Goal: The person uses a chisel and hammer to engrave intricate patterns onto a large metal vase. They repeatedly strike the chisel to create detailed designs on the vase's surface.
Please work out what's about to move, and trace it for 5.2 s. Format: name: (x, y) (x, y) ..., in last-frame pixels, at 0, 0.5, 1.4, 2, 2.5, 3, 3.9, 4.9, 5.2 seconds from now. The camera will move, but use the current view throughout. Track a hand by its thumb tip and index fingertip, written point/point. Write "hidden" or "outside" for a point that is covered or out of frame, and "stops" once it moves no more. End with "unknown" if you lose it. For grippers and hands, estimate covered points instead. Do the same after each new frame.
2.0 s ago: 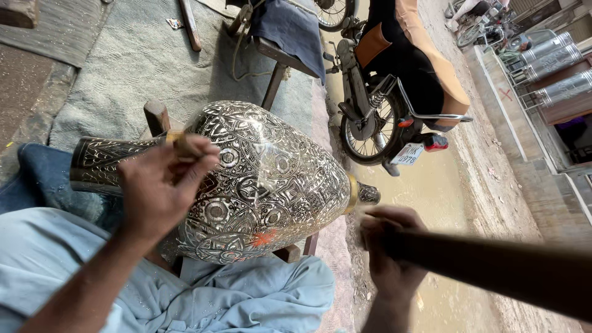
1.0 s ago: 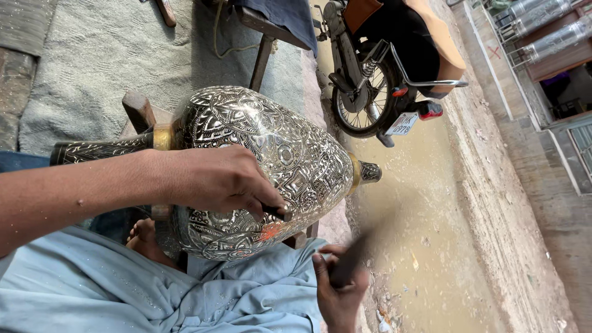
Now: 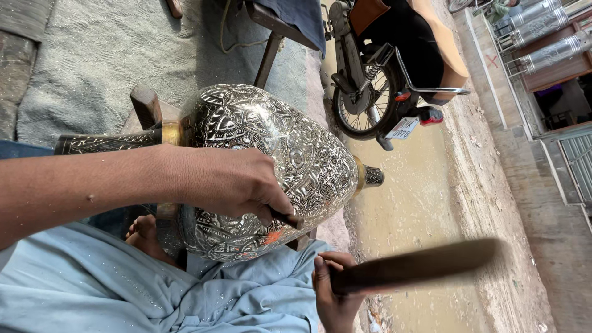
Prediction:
small metal chisel: (288, 219) (286, 216) (278, 212) (266, 204) (258, 162) (264, 193) (262, 208) (259, 204) (253, 204)
wooden stick mallet: (412, 266) (349, 251) (331, 234) (347, 231) (417, 238) (329, 223) (394, 234) (374, 227) (319, 217)
left hand: (272, 222)/(285, 221) (267, 225)/(294, 219) (264, 222)/(276, 214) (255, 215)/(275, 208) (260, 186)/(252, 177) (250, 213)/(271, 196) (251, 213)/(271, 210) (245, 216)/(261, 205) (241, 217)/(250, 213)
right hand: (319, 257)/(324, 254) (321, 257)/(326, 254) (327, 254)/(331, 247) (331, 242)/(333, 234) (345, 242)/(349, 243) (326, 243)/(338, 239) (335, 231)/(340, 221) (339, 227)/(333, 210) (337, 224)/(335, 210)

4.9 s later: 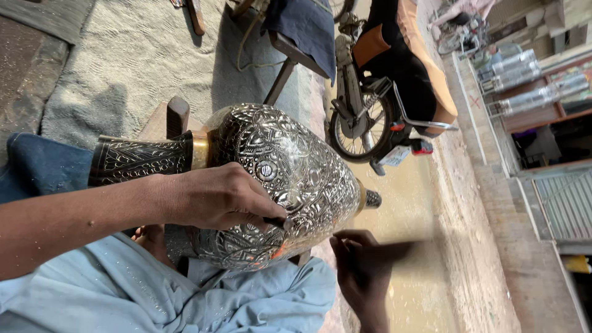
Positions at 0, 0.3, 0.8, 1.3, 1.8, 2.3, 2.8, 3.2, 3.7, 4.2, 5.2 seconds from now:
large engraved metal vase: (264, 184) (264, 184) (264, 184) (264, 184) (264, 184) (264, 184) (264, 184) (264, 184) (264, 184) (254, 187) (240, 186)
small metal chisel: (278, 222) (272, 221) (267, 219) (258, 209) (250, 210) (241, 210) hidden hidden hidden (56, 152) (8, 168)
wooden stick mallet: (381, 255) (329, 240) (350, 242) (358, 236) (291, 218) (381, 246) (276, 208) (290, 216) (277, 218) (181, 320) (181, 320)
left hand: (265, 232)/(281, 224) (259, 233)/(268, 230) (253, 232)/(268, 221) (251, 223)/(266, 207) (244, 227)/(261, 211) (237, 221)/(250, 206) (237, 217)/(247, 208) (230, 217)/(239, 204) (226, 218)/(231, 215) (81, 151)/(76, 149) (52, 156)/(51, 161)
right hand: (345, 251)/(342, 234) (344, 248)/(345, 235) (344, 244)/(342, 230) (341, 229)/(341, 218) (346, 234)/(340, 220) (345, 243)/(343, 211) (334, 227)/(322, 204) (330, 216)/(332, 211) (348, 246)/(343, 222) (304, 321)/(308, 315) (375, 200)/(368, 199)

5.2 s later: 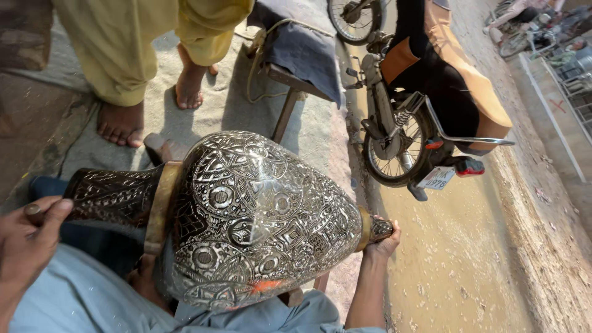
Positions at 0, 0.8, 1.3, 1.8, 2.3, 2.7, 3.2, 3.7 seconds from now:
large engraved metal vase: (248, 216) (245, 222) (244, 224) (244, 241) stops
small metal chisel: (34, 215) (26, 216) (21, 216) (89, 228) (183, 243) (262, 247) (278, 258) (278, 267)
wooden stick mallet: outside outside outside outside outside outside (333, 277) (377, 279)
left hand: (68, 202)/(71, 206) (51, 196)/(51, 205) (52, 213)/(49, 213) (3, 298)/outside (194, 255)/(192, 246) (263, 269)/(270, 246) (272, 276)/(287, 258) (266, 284)/(283, 267)
right hand: (400, 223)/(391, 222) (401, 229)/(394, 227) (382, 248)/(394, 250) outside outside (342, 320)/(346, 321) (351, 301)/(361, 294) (331, 297)/(337, 290)

